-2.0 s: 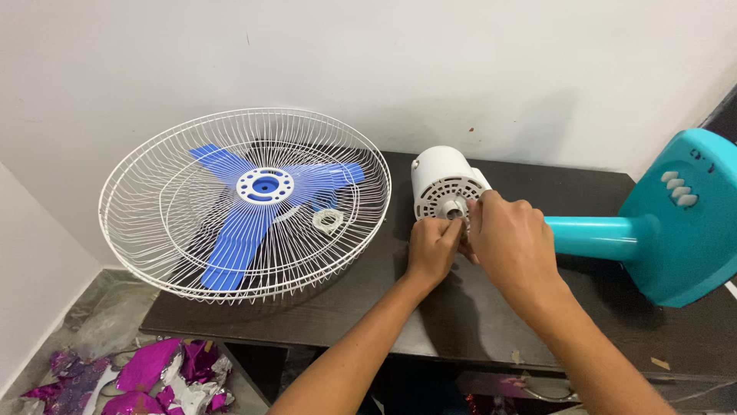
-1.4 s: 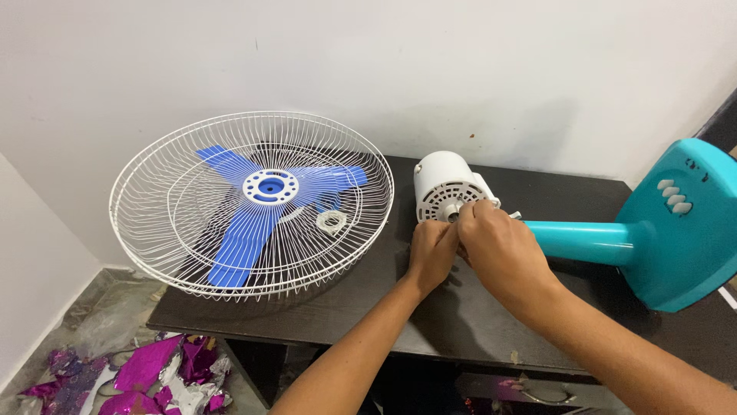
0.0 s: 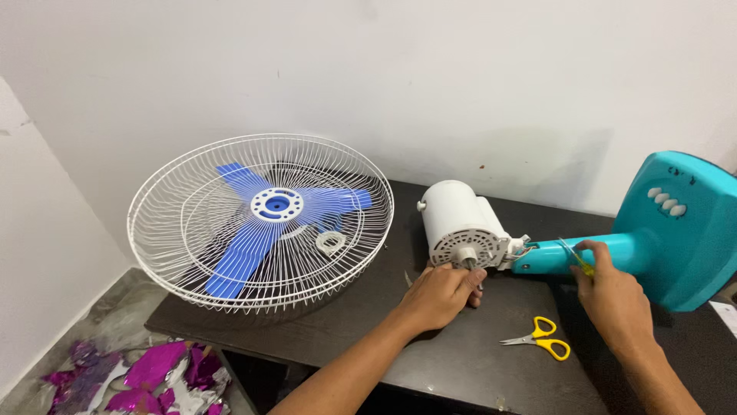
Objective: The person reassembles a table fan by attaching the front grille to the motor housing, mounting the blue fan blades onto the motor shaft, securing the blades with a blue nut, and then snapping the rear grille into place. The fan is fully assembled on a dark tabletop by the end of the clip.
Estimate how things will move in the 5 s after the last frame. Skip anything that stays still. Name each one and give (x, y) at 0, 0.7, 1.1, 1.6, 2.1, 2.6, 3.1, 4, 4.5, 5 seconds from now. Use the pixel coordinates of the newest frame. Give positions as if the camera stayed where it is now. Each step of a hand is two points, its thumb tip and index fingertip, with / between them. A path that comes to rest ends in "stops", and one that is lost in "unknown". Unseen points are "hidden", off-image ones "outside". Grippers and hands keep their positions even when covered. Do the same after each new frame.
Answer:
fan body with white motor and teal stand: (553, 257) (559, 256) (559, 256) (559, 256) (559, 256) (553, 256) (556, 251) (567, 246) (562, 247) (557, 247)
yellow-handled screwdriver: (580, 262) (563, 292) (560, 292) (513, 329) (507, 341) (478, 290) (489, 263) (514, 254) (521, 257) (481, 254)
small metal screw: hidden hidden hidden hidden (468, 318) (459, 283) hidden hidden (488, 245) hidden
left hand: (485, 270)/(476, 301) (386, 275)/(386, 234) (389, 284)/(382, 270) (444, 307)/(442, 303) (465, 320)/(470, 289) (458, 233)/(437, 177) (446, 227)/(437, 180) (444, 216)/(428, 180) stops
right hand: (575, 271)/(587, 248) (550, 287)/(560, 282) (546, 286)/(554, 281) (485, 316)/(481, 290) (473, 327)/(474, 317) (463, 294)/(467, 285) (468, 255)/(460, 257) (490, 237)/(495, 237) (493, 250)/(499, 247) (453, 233)/(453, 235)

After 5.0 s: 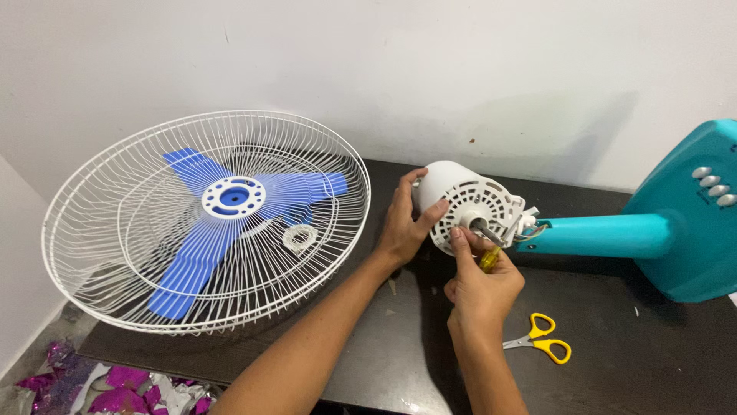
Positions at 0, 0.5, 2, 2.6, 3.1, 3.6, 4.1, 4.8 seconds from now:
yellow-handled screwdriver: (492, 256) (485, 258) (489, 256) (490, 297) (482, 270) (474, 265) (473, 263) (469, 249)
right hand: (456, 232)/(457, 235) (459, 229)/(462, 235) (456, 229)/(458, 239) (474, 303)/(485, 298) (480, 285)/(484, 260) (475, 277)/(474, 251) (477, 276)/(474, 251) (470, 260)/(489, 270)

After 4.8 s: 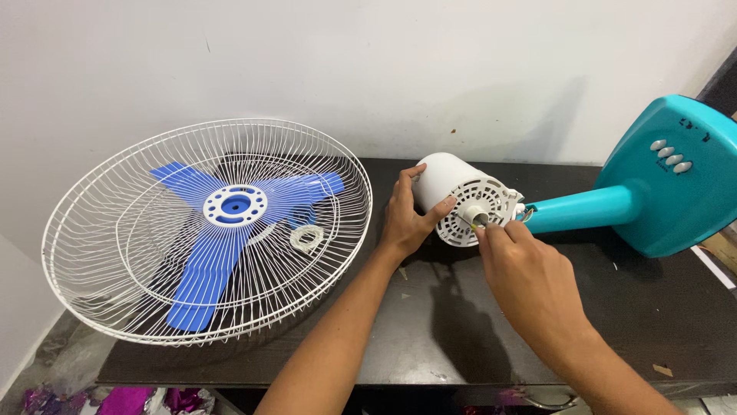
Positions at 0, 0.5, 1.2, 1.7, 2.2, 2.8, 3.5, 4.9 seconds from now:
yellow-handled screwdriver: (477, 229) (478, 224) (473, 224) (473, 221) (468, 222) (467, 222) (464, 220) (474, 212)
left hand: (452, 204)/(421, 169) (452, 205)/(422, 170) (451, 203)/(420, 170) (448, 199)/(422, 172) (446, 197)/(421, 171) (451, 198)/(422, 170) (448, 200)/(420, 169) (452, 186)/(419, 172)
right hand: (479, 239)/(496, 247) (485, 238)/(500, 237) (483, 246)/(495, 238) (481, 243)/(487, 230) (501, 254)/(488, 235) (497, 258)/(478, 240) (505, 255)/(479, 229) (476, 223)/(505, 236)

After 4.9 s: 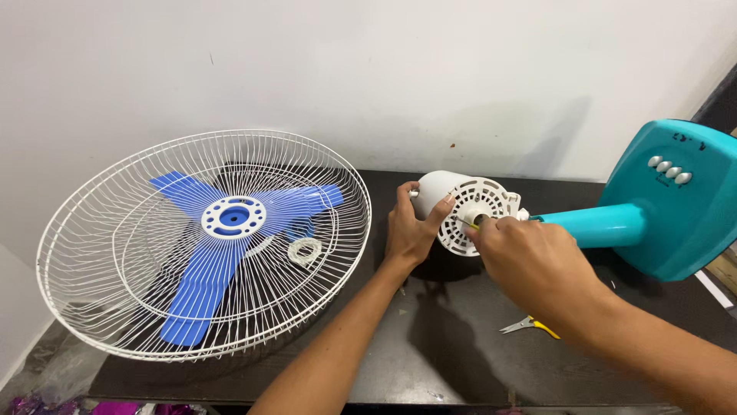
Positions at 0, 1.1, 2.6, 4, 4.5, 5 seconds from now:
fan body with white motor and teal stand: (570, 227) (576, 233) (568, 228) (576, 225) (569, 214) (556, 222)
yellow-handled screwdriver: (473, 227) hidden hidden (630, 336) stops
left hand: (451, 199)/(418, 184) (443, 204)/(417, 189) (435, 210)/(411, 188) (429, 171)/(413, 202) (428, 177)/(418, 175) (434, 232)/(400, 199)
right hand: (475, 238)/(504, 251) (475, 229)/(496, 249) (557, 336)/(543, 297) (552, 255)/(556, 211) (553, 243)/(560, 198) (548, 249)/(562, 190)

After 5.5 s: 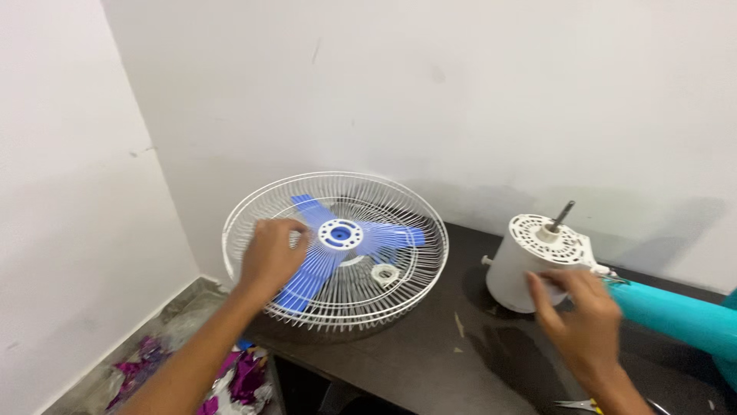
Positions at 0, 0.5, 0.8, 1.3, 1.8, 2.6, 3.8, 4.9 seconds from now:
white wire grille with perforated hub ring: (340, 234) (337, 224) (334, 220) (332, 212) (330, 201) (360, 195) (398, 224) (695, 279)
left hand: (306, 236)/(301, 232) (226, 236)/(225, 235) (225, 214)/(226, 203) (238, 202)/(224, 178) (218, 203)/(202, 172) (248, 237)/(269, 206) (259, 233)/(311, 217) (497, 339)/(516, 331)
right hand: (531, 283)/(544, 275) (434, 253)/(440, 255) (432, 261)/(438, 259) (431, 256)/(440, 250) (444, 246)/(447, 243) (476, 261)/(486, 227) (555, 251)/(537, 229) outside

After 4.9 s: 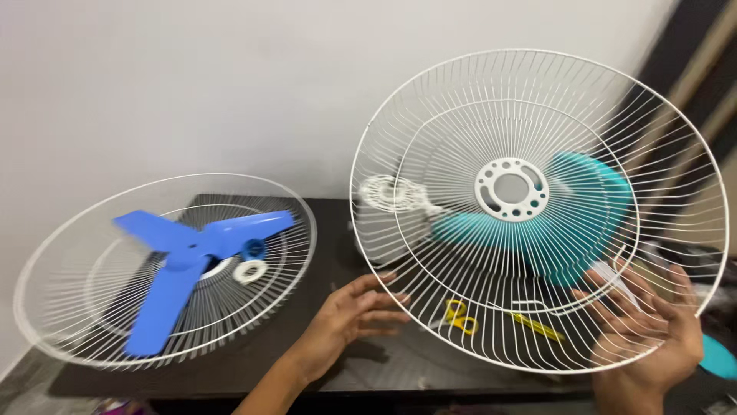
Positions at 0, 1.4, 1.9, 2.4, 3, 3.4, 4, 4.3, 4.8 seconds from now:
fan body with white motor and teal stand: (474, 231) (487, 216) (484, 211) (470, 200) stops
yellow-handled screwdriver: (532, 324) (532, 324) (532, 324) (532, 324) (532, 324) (504, 309) (427, 272) stops
yellow-handled scissors: (456, 319) (456, 319) (456, 319) (456, 319) (456, 319) (485, 326) (406, 285) stops
white wire grille with perforated hub ring: (511, 190) outside outside (669, 324) (656, 332) (628, 338) (632, 326) (639, 343) (612, 335)
left hand: (373, 291)/(393, 277) (419, 228)/(362, 176) (415, 226)/(362, 180) (408, 223)/(348, 183) (407, 244)/(357, 201) (491, 314)/(499, 296) (495, 304)/(512, 281) (506, 325)/(527, 309) (490, 322)/(525, 302)
right hand: (664, 305)/(678, 264) outside outside outside outside outside (600, 402)/outside (591, 411)/(520, 396) (565, 336)/(596, 313)

